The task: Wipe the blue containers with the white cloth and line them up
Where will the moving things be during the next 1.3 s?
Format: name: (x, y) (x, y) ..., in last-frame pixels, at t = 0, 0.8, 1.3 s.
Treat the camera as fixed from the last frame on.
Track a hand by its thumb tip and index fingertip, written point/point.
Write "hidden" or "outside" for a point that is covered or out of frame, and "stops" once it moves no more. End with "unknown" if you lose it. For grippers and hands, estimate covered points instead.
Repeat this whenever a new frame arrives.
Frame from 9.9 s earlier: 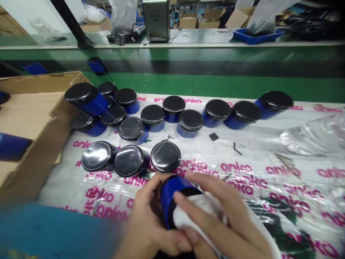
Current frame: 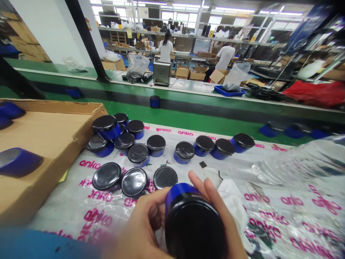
blue container with black top: (193, 222) (221, 223) outside
white cloth: (233, 205) (235, 193) (250, 225)
left hand: outside/(175, 191) (189, 225)/(203, 188) outside/(222, 209)
right hand: (196, 213)/(195, 178) (208, 221)/(192, 190) outside/(193, 236)

